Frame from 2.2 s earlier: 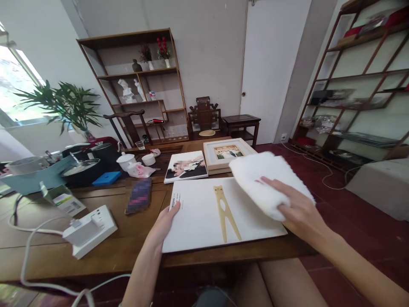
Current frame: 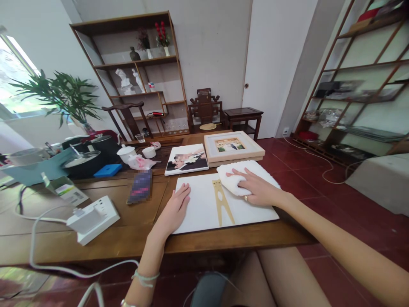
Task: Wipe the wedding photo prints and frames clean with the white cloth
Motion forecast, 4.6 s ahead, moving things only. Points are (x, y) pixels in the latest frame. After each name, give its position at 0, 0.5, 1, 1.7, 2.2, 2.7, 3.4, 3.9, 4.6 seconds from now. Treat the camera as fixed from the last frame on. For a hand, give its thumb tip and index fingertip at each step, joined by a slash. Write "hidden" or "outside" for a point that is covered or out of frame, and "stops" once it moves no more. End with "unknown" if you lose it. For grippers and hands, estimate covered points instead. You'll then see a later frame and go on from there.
fluffy white cloth: (245, 179) (263, 204) (244, 180) (265, 211) (242, 179) (258, 207) (240, 211) (228, 182) (230, 210)
right hand: (249, 195)/(238, 195) (275, 227)/(256, 227) (241, 192)/(234, 189) (280, 240)/(261, 238) (234, 191)/(226, 188) (257, 227)/(247, 223) (241, 245)/(222, 239) (221, 196)/(211, 192) (227, 242)/(211, 235)

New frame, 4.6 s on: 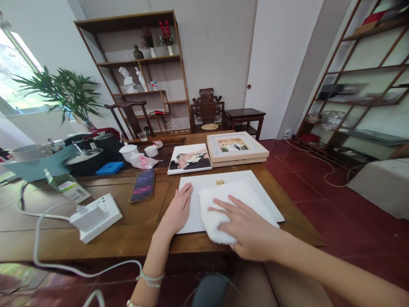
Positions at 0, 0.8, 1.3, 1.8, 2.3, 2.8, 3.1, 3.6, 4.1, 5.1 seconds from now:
fluffy white cloth: (235, 211) (222, 206) (198, 176) (249, 176) (246, 175) (266, 208) (248, 177) (276, 222) (242, 176) (236, 180)
right hand: (233, 243)/(216, 235) (229, 232)/(222, 231) (184, 179)/(185, 177) (240, 177)/(236, 174) (240, 190)/(233, 190) (280, 239)/(270, 239) (240, 183)/(237, 183) (290, 256)/(281, 260) (231, 179)/(227, 180) (226, 187)/(221, 187)

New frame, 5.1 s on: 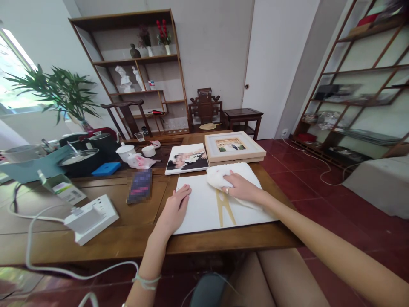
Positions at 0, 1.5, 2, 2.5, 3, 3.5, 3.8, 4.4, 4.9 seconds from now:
fluffy white cloth: (233, 180) (234, 223) (219, 180) (233, 223) (220, 182) (219, 214) (221, 185) (216, 176) (254, 181)
right hand: (223, 187)/(219, 187) (230, 266)/(219, 259) (206, 184)/(203, 184) (225, 265)/(217, 261) (206, 191)/(201, 187) (219, 246)/(216, 247) (213, 191)/(211, 190) (205, 179)/(203, 176) (244, 193)/(248, 193)

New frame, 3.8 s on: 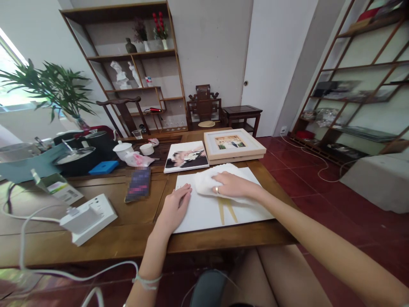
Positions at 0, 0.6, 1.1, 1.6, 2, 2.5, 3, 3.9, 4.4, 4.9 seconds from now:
fluffy white cloth: (221, 182) (216, 174) (254, 178) (246, 175) (268, 207) (245, 173) (267, 204) (270, 209) (251, 176) (260, 197)
right hand: (213, 189)/(211, 188) (205, 177)/(202, 174) (245, 191)/(248, 190) (240, 189)/(233, 187) (274, 236)/(268, 238) (239, 188)/(237, 187) (274, 235)/(252, 226) (274, 236)/(267, 235) (244, 188)/(243, 188) (261, 215)/(260, 213)

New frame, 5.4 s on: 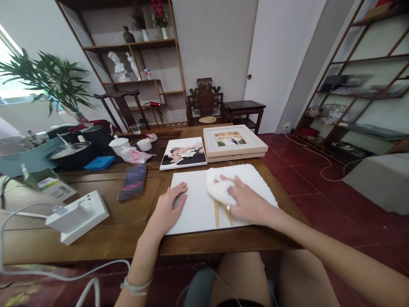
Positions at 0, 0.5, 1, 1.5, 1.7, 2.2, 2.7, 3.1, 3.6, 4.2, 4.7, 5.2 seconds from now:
fluffy white cloth: (238, 187) (237, 191) (218, 186) (222, 197) (214, 181) (218, 201) (190, 176) (243, 174) (247, 179) (264, 210) (244, 173) (265, 211)
right hand: (230, 204)/(222, 204) (225, 197)/(226, 195) (204, 207)/(204, 205) (207, 206)/(208, 202) (200, 199)/(197, 194) (214, 225)/(217, 222) (177, 180)/(180, 179) (235, 180)/(236, 177) (246, 195)/(246, 201) (259, 243)/(255, 244) (240, 188)/(234, 187) (287, 242)/(269, 244)

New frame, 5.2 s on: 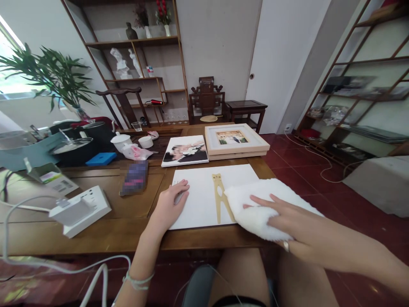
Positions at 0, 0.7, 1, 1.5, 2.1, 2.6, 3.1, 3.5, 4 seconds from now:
fluffy white cloth: (267, 208) (259, 189) (264, 206) (240, 174) (239, 185) (236, 190) (235, 180) (227, 199) (221, 177)
right hand: (289, 238)/(270, 240) (266, 209)/(252, 209) (286, 235)/(265, 234) (229, 183)/(222, 184) (227, 201)/(224, 197) (230, 215)/(217, 210) (228, 196)/(217, 191) (219, 227)/(207, 222) (216, 196)/(208, 192)

